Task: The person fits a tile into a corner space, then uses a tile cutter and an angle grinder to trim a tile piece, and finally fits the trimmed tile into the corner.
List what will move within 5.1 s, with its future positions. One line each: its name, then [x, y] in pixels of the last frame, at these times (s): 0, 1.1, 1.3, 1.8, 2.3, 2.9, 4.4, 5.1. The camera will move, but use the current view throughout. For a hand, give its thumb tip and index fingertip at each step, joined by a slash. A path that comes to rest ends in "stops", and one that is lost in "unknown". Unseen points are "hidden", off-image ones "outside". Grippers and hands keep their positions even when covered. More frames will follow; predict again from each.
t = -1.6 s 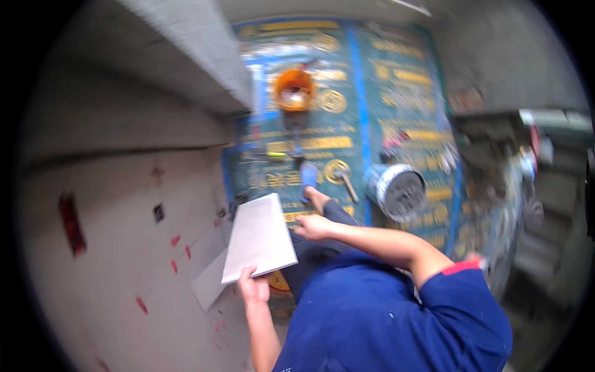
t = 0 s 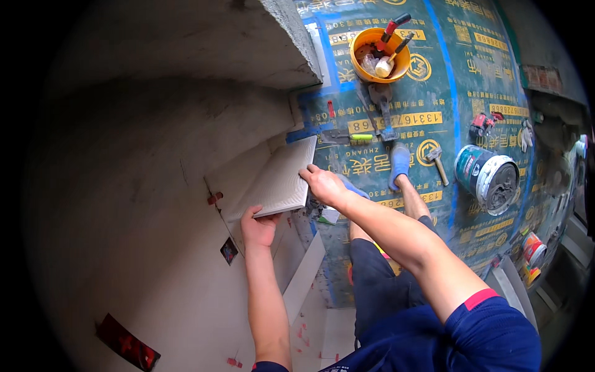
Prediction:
white rectangular tile: [284, 179] [271, 153] [270, 152] [265, 152] [264, 153] [259, 153] [234, 136] [245, 161]
left hand: [259, 207]/[262, 198] [241, 167]/[248, 161] [238, 166]/[245, 159] [230, 161]/[239, 152] [221, 161]/[234, 155] [236, 167]/[231, 163] [264, 136]/[234, 149] [267, 137]/[235, 150]
right hand: [312, 184]/[305, 175] [291, 158]/[288, 153] [288, 156]/[285, 152] [285, 155]/[279, 149] [278, 153]/[275, 151] [282, 145]/[285, 139] [292, 129]/[288, 126] [292, 126]/[286, 120]

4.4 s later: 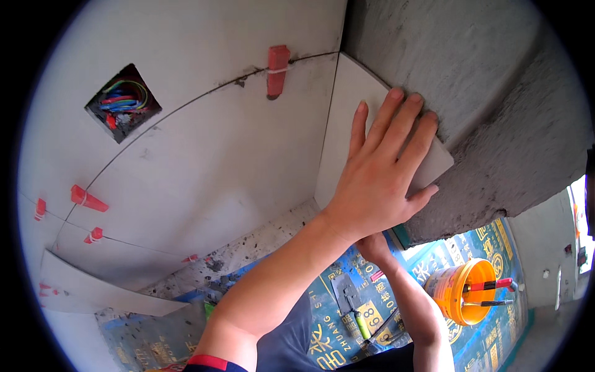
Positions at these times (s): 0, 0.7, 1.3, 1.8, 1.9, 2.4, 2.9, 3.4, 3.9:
white rectangular tile: [363, 139] [375, 153] [392, 184] [405, 186] [407, 187] [354, 156] [355, 169] [340, 148] [383, 172]
left hand: [426, 186]/[434, 121] [428, 193]/[434, 123] [427, 194]/[422, 108] [427, 187]/[427, 112] [426, 186]/[427, 114] [410, 174]/[405, 105] [404, 168]/[402, 103] [388, 173]/[383, 102] [425, 207]/[415, 124]
right hand: [353, 233]/[353, 225] [353, 232]/[355, 220] [368, 231]/[368, 224] [377, 233]/[379, 224] [376, 232]/[373, 220] [335, 219]/[343, 219] [338, 223]/[336, 220] [337, 237]/[334, 229] [364, 237]/[375, 218]

